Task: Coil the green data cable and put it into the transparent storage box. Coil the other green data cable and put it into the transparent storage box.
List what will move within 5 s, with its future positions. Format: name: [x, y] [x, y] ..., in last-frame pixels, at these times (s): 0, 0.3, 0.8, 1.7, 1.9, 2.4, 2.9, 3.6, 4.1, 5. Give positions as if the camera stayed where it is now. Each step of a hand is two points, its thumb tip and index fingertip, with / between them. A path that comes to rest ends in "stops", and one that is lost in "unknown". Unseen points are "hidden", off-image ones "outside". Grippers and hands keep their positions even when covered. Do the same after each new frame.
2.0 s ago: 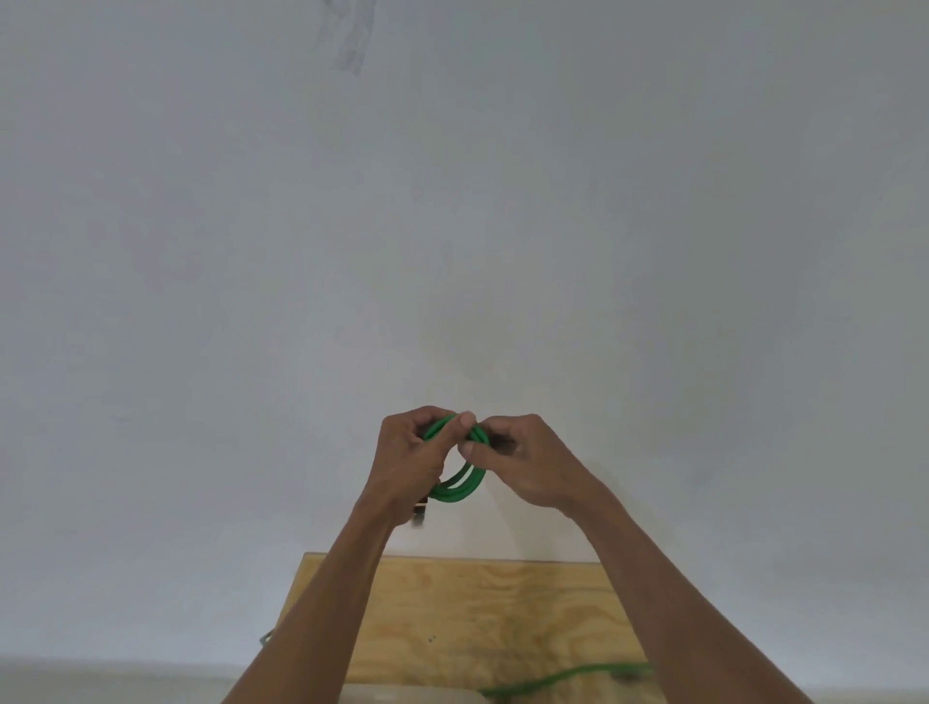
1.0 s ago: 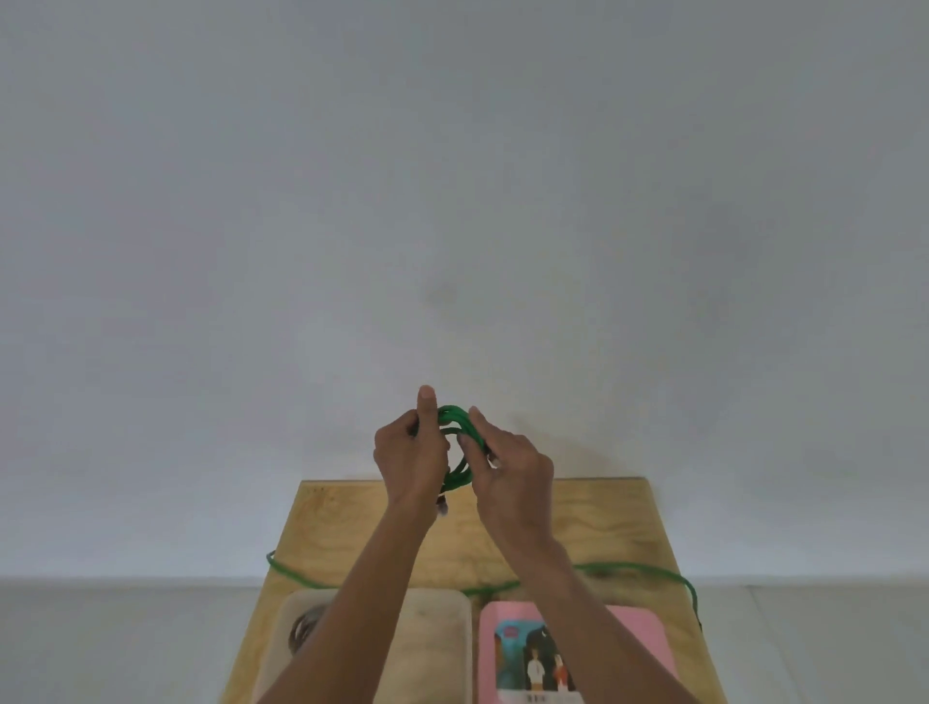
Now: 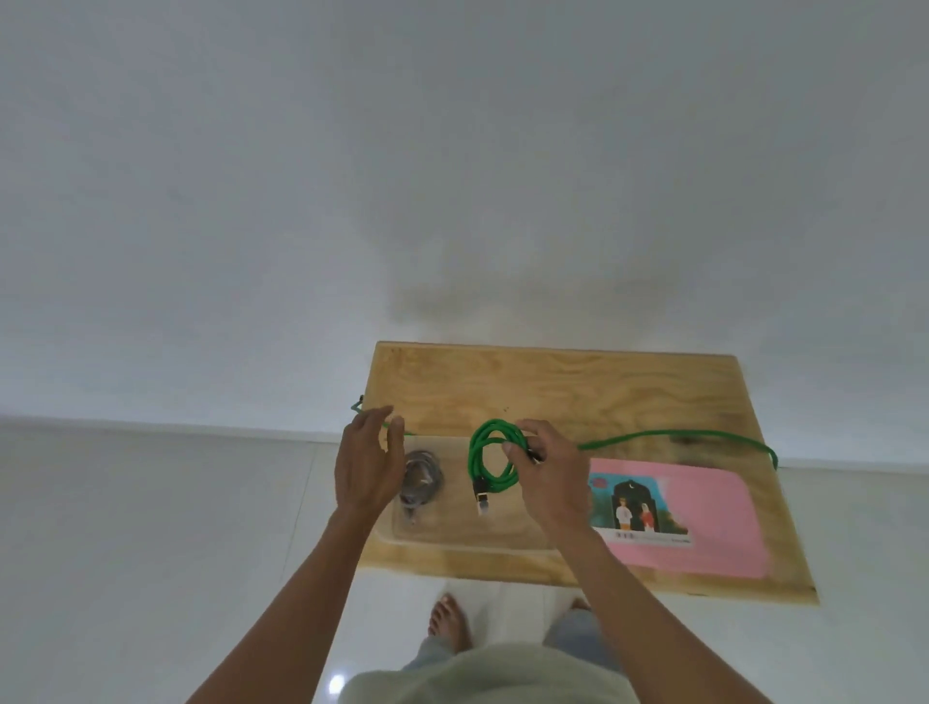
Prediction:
green data cable: [498, 456] [482, 483] [468, 482] [467, 484] [467, 484] [467, 484] [467, 484] [467, 484] [467, 484] hidden
green data cable: [602, 443] [602, 443] [602, 443] [602, 443] [602, 443] [539, 466] [533, 340] [479, 153] [483, 197] outside
left hand: [395, 419]/[391, 409] [413, 463]/[390, 434] [414, 464]/[392, 433] [425, 407]/[413, 389] [410, 394]/[417, 383] [416, 437]/[418, 425] [417, 356]/[424, 357] [365, 189]/[382, 185] [408, 88]/[437, 105] [743, 95]/[784, 112]
right hand: [505, 445]/[515, 425] [493, 473]/[498, 459] [473, 473]/[484, 464] [512, 405]/[520, 392] [565, 402]/[559, 391] [582, 444]/[569, 437] [580, 345]/[576, 340] [523, 223]/[544, 190] [524, 278]/[513, 271] outside

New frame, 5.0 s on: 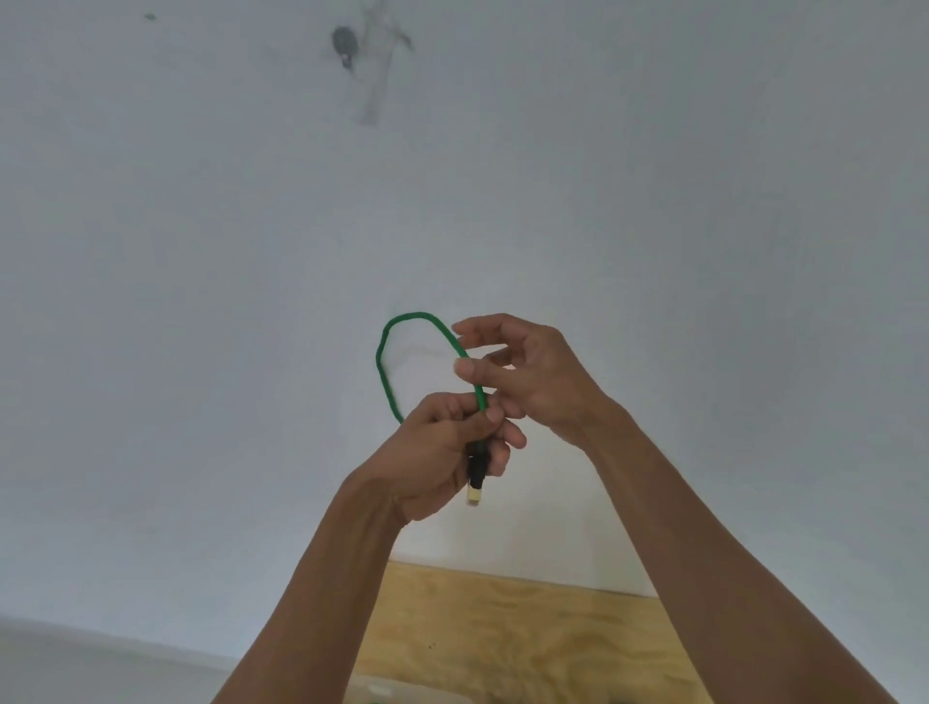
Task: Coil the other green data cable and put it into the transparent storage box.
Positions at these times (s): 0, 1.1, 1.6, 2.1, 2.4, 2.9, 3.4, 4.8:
green data cable: [415, 316] [465, 343] [474, 357] [491, 309] [492, 298] [515, 372] [531, 325] [492, 321]
left hand: [497, 411]/[523, 422] [476, 282]/[496, 287] [487, 325]/[513, 393] [512, 292]/[529, 294] [511, 307]/[526, 312] [531, 335]/[545, 386] [547, 307]/[562, 317] [520, 325]/[516, 353]
right hand: [459, 358]/[458, 333] [476, 382]/[472, 366] [488, 343]/[502, 325] [509, 366]/[490, 384] [506, 391]/[497, 390] [529, 337]/[534, 330] [526, 385]/[509, 403] [502, 425]/[492, 426]

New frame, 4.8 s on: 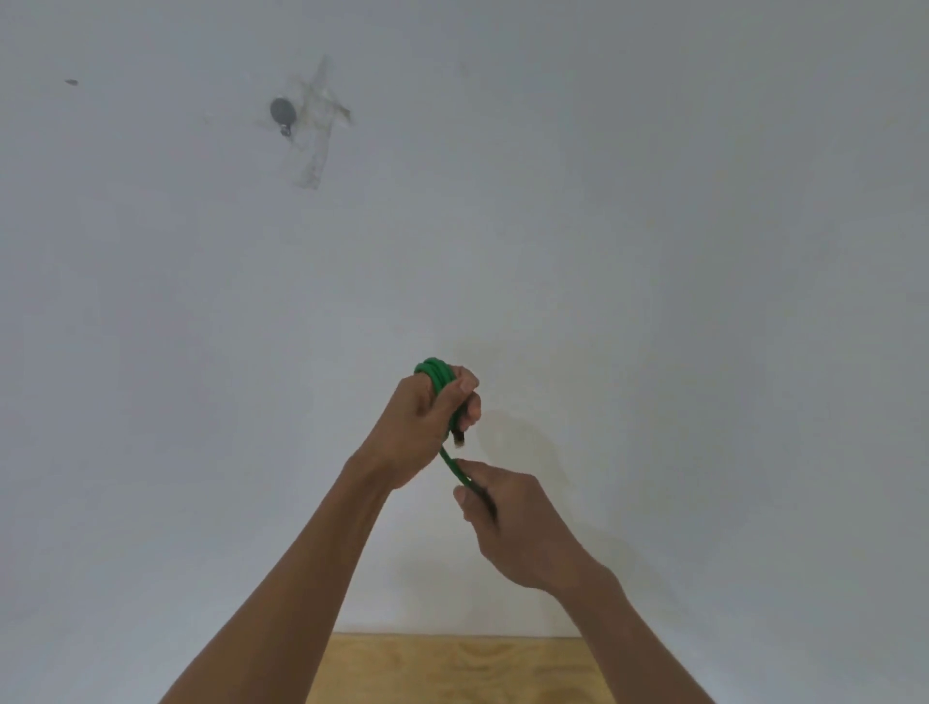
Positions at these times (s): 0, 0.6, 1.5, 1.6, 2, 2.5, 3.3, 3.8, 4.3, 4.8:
green data cable: [441, 389] [474, 444] [434, 420] [427, 422] [428, 433] [429, 452] [439, 467] [444, 474] [469, 582] [435, 673]
left hand: [472, 380]/[470, 407] [471, 390]/[487, 475] [397, 361]/[410, 423] [389, 366]/[403, 426] [407, 372]/[430, 412] [437, 395]/[428, 444] [449, 437]/[456, 437] [446, 449]/[450, 444] [435, 547]/[474, 556] [402, 625]/[427, 647]
right hand: [460, 484]/[450, 484] [487, 404]/[473, 421] [467, 394]/[453, 379] [456, 403]/[447, 385] [420, 435]/[448, 420] [417, 448]/[446, 426] [440, 459]/[444, 455] [457, 470]/[467, 443] [482, 571]/[484, 548] [440, 650]/[449, 624]

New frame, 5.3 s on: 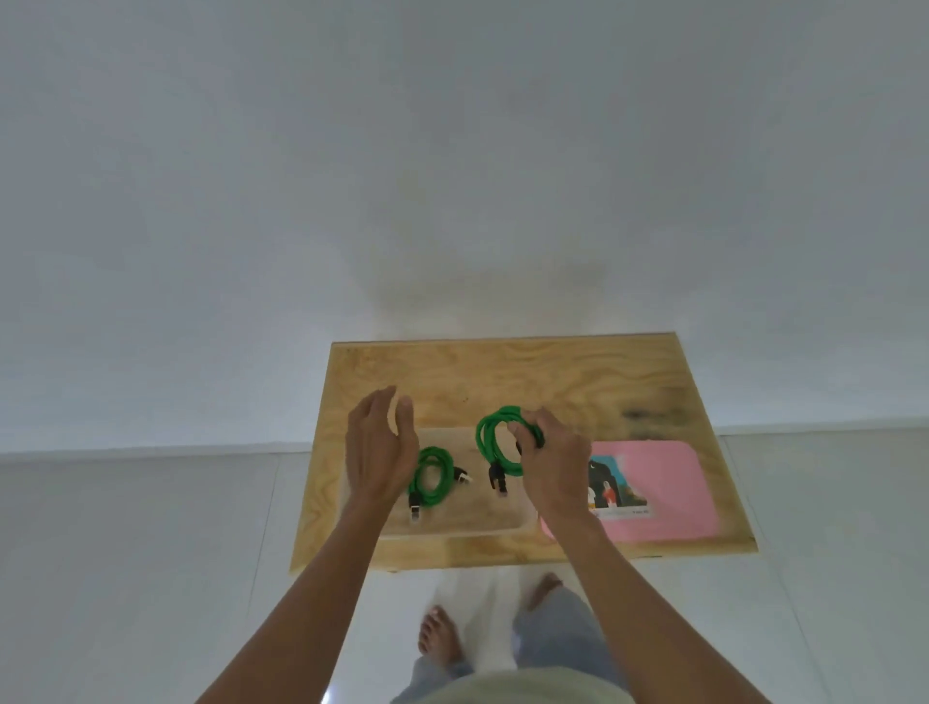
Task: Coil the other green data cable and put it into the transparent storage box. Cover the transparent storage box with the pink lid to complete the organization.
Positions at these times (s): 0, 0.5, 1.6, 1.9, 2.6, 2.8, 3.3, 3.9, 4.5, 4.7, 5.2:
green data cable: [508, 440] [493, 468] [481, 474] [481, 475] [481, 475] [481, 475] [481, 475] [481, 475] hidden hidden hidden
pink lid with picture label: [631, 491] [631, 491] [631, 491] [631, 491] [631, 491] [631, 491] [636, 485] [659, 434] [437, 471] [437, 488] [437, 479]
left hand: [401, 403]/[391, 392] [386, 454]/[360, 431] [384, 454]/[360, 430] [390, 440]/[362, 413] [597, 409]/[568, 383] [611, 442]/[576, 418] [616, 491]/[558, 451] [642, 436]/[568, 387] [428, 468]/[353, 428] [427, 489]/[356, 448] [427, 486]/[359, 445]
right hand: [515, 425]/[516, 425] [502, 450]/[503, 451] [490, 449]/[496, 439] [489, 428]/[508, 410] [695, 431]/[705, 405] [716, 456]/[723, 433] [682, 497]/[694, 462] [698, 436]/[722, 410] [484, 467]/[523, 426] [482, 486]/[518, 444] [480, 474]/[514, 434]

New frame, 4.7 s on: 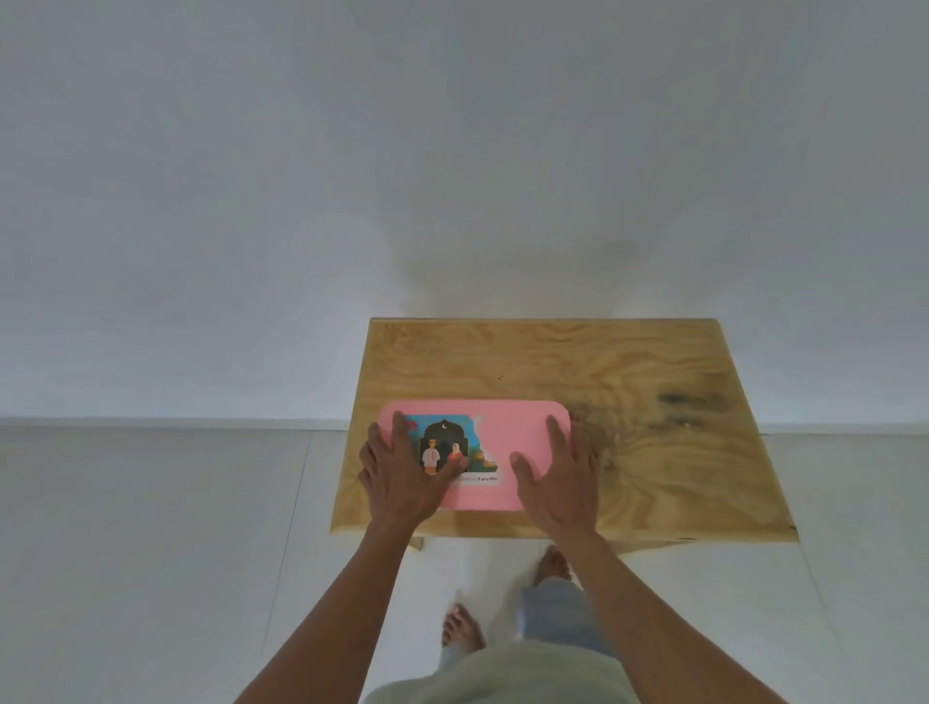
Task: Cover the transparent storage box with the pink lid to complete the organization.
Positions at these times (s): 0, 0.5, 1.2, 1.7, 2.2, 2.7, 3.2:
pink lid with picture label: [476, 454] [475, 448] [475, 445] [475, 442] [475, 442] [493, 342] [494, 326]
transparent storage box: hidden hidden hidden hidden [475, 473] [492, 372] [493, 355]
left hand: [466, 456]/[396, 414] [465, 455]/[399, 412] [451, 442]/[408, 402] [452, 439]/[405, 397] [454, 440]/[413, 408] [472, 341]/[436, 316] [471, 325]/[438, 302]
right hand: [520, 455]/[556, 418] [518, 445]/[551, 408] [509, 438]/[536, 401] [503, 438]/[539, 397] [507, 438]/[538, 416] [525, 337]/[550, 323] [524, 325]/[548, 302]

